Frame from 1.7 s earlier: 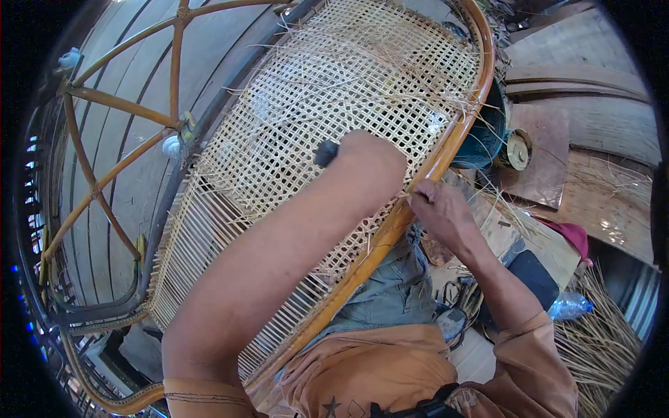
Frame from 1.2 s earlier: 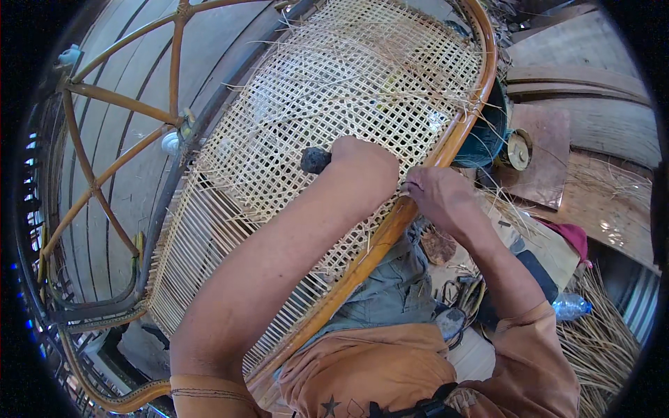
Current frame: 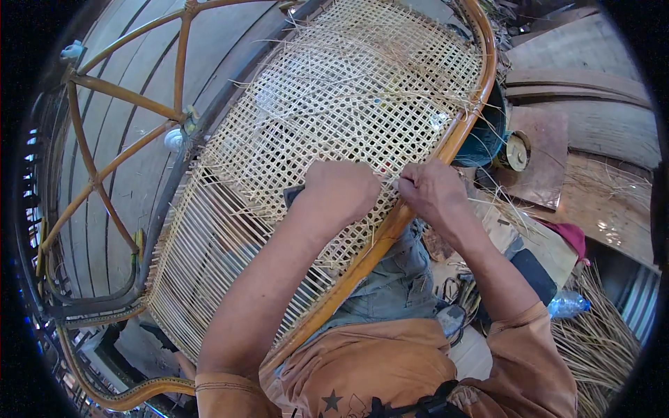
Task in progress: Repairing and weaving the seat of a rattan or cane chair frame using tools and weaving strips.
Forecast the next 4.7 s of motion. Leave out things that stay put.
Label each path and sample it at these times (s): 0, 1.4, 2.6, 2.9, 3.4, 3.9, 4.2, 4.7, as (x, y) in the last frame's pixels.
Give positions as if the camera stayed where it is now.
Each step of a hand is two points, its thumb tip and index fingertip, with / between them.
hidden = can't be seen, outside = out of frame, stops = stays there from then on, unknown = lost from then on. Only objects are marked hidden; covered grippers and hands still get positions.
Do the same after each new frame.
knife with dark handle: (301, 194) (324, 170) (315, 177) (320, 162) (248, 217) (335, 165) (350, 181) (317, 181)
long thin cane strip: (391, 178) hidden hidden hidden (359, 178) (398, 185) (407, 184) (399, 183)
left hand: (369, 191)/(353, 191) (369, 188)/(367, 186) (374, 183)/(369, 180) (368, 170)/(363, 168) (316, 179)/(299, 186) (348, 168)/(335, 184) (368, 187)/(355, 181) (313, 186)/(304, 192)
right hand: (403, 182)/(407, 184) (407, 201)/(409, 199) (405, 195)/(408, 190) (401, 185)/(403, 175) (402, 176)/(412, 171) (441, 184)/(440, 179) (456, 183)/(461, 185) (473, 174)/(478, 179)

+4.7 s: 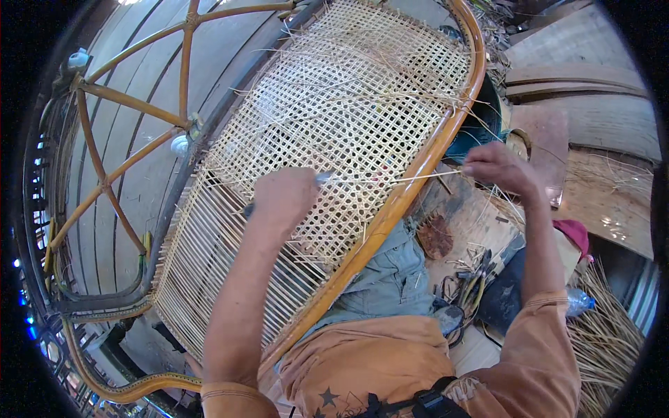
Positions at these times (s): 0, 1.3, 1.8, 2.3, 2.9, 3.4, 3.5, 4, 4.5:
knife with dark handle: (314, 181) (237, 201) (293, 186) (371, 168) stops
long thin cane strip: (392, 181) (324, 191) (323, 190) (398, 178) stops
small glue applicator stick: hidden hidden hidden (438, 179) (442, 176) (436, 164) (436, 163) (446, 182) (417, 180)
left hand: (310, 185)/(302, 192) (246, 204)/(244, 209) (234, 198)/(229, 200) (386, 170)/(381, 170) (395, 182)/(389, 185) stops
right hand: (465, 171)/(471, 175) (419, 176)/(423, 175) (414, 177)/(417, 174) (452, 188)/(453, 184) (451, 187)/(453, 182) (444, 174)/(441, 168) (447, 174)/(443, 167) (463, 186)/(458, 187) (436, 187)/(433, 187)

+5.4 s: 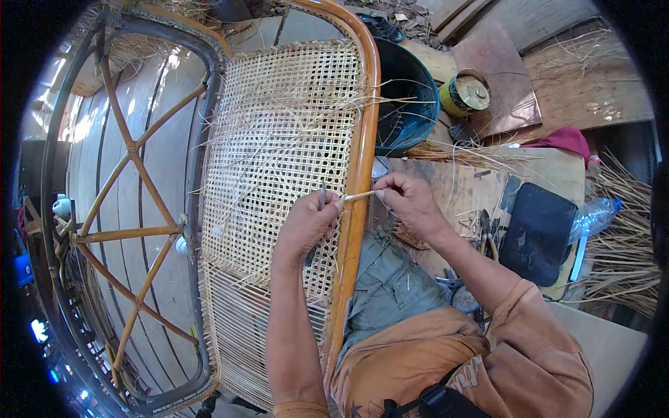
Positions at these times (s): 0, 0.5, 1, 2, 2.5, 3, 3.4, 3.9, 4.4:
knife with dark handle: (320, 207) (321, 208) (318, 209) (311, 221) (312, 219) (341, 181) (320, 210) (336, 167) (332, 179)
long thin cane strip: (342, 199) (340, 198) (339, 199) hidden hidden hidden hidden (328, 218) (334, 216)
small glue applicator stick: (362, 195) (360, 195) (359, 197) (419, 185) (416, 174) (398, 159) hidden hidden hidden
left hand: (342, 203)/(340, 210) (341, 204)/(339, 211) (342, 203)/(339, 210) (334, 209)/(332, 213) (335, 205)/(330, 212) (337, 200)/(330, 210) (309, 168)/(331, 193) (307, 231)/(293, 237) (314, 228)/(310, 238)
right hand: (380, 192)/(378, 191) (377, 195)/(375, 192) (374, 197)/(372, 195) (434, 190)/(432, 186) (428, 180)/(426, 177) (407, 171)/(407, 159) (397, 204)/(389, 189) (342, 194)/(353, 170) (346, 198)/(351, 175)

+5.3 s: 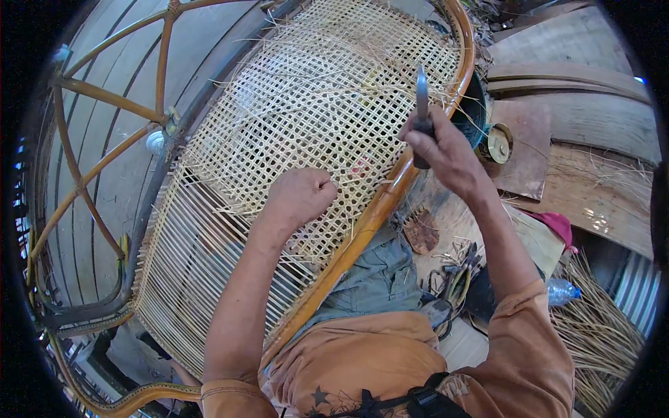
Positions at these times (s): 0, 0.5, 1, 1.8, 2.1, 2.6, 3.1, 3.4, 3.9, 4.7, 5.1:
knife with dark handle: (422, 117) (418, 138) (426, 176) (412, 170) (410, 170) (407, 168) (418, 215) (398, 256) (375, 295) (372, 288) (372, 288)
left hand: (329, 187)/(319, 193) (329, 186)/(320, 192) (342, 186)/(320, 198) (344, 185)/(325, 195) (340, 186)/(323, 196) (335, 185)/(322, 193) (421, 227)/(410, 219) (406, 224)/(413, 242) (391, 273)/(387, 288) (388, 267)/(387, 284) (390, 267)/(389, 283)
right hand: (407, 138)/(413, 129) (392, 159)/(391, 144) (426, 188)/(429, 173) (419, 172)/(431, 165) (427, 172)/(433, 169) (418, 172)/(428, 164) (432, 240)/(435, 198) (460, 240)/(460, 235) (442, 251)/(443, 247) (408, 163)/(407, 159) (404, 167)/(403, 161)

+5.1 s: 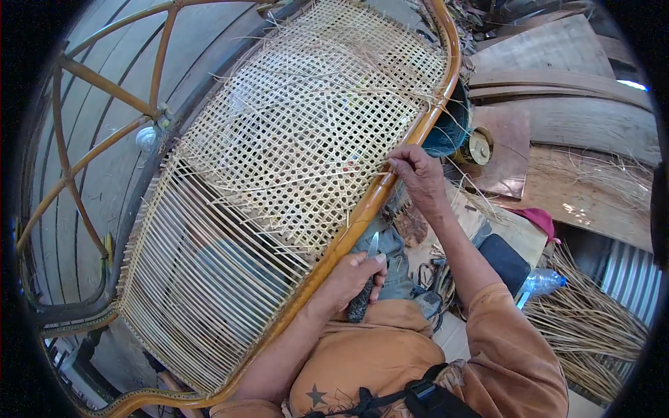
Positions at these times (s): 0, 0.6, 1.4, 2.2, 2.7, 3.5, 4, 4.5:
knife with dark handle: (366, 278) (368, 282) (292, 190) (314, 179) (329, 172) (355, 164) (273, 163) (313, 143)
short cane piece: hidden hidden hidden (484, 175) (407, 180) (385, 157) hidden hidden
left hand: (383, 257)/(382, 273) (383, 260)/(385, 278) (312, 167)/(307, 184) (428, 90)/(421, 88) (349, 155)/(349, 164) (348, 177)/(338, 177) (325, 167)/(321, 166) (346, 165)/(343, 165)
right hand: (393, 162)/(393, 156) (387, 165)/(386, 156) (412, 92)/(404, 98) (474, 177)/(462, 171) (446, 160)/(442, 143) (380, 129)/(379, 129) (371, 176)/(380, 181) (368, 179)/(382, 182)

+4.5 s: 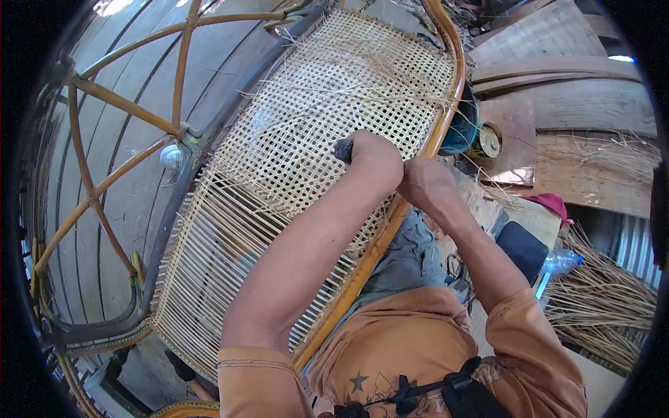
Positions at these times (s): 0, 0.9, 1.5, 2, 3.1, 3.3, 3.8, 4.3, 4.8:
knife with dark handle: (346, 150) (292, 165) (313, 154) (307, 167) (244, 190) (326, 183) (305, 180) (273, 189) (285, 195)
long thin cane strip: hidden hidden hidden hidden (351, 163) (353, 166) (359, 173) (333, 182) (310, 203)
left hand: (378, 168)/(375, 169) (354, 175)/(335, 170) (357, 170)/(354, 171) (351, 176)/(349, 177) (323, 160)/(297, 163) (357, 179)/(335, 174) (323, 181)/(310, 182) (274, 194)/(265, 197) (300, 203)/(279, 209)
right hand: (398, 179)/(410, 181) (382, 175)/(388, 176) (390, 180)/(397, 182) (389, 183)/(394, 183) (396, 174)/(400, 167) (396, 186)/(400, 178) (402, 175)/(407, 171) (390, 174)/(388, 167) (325, 197)/(322, 192)

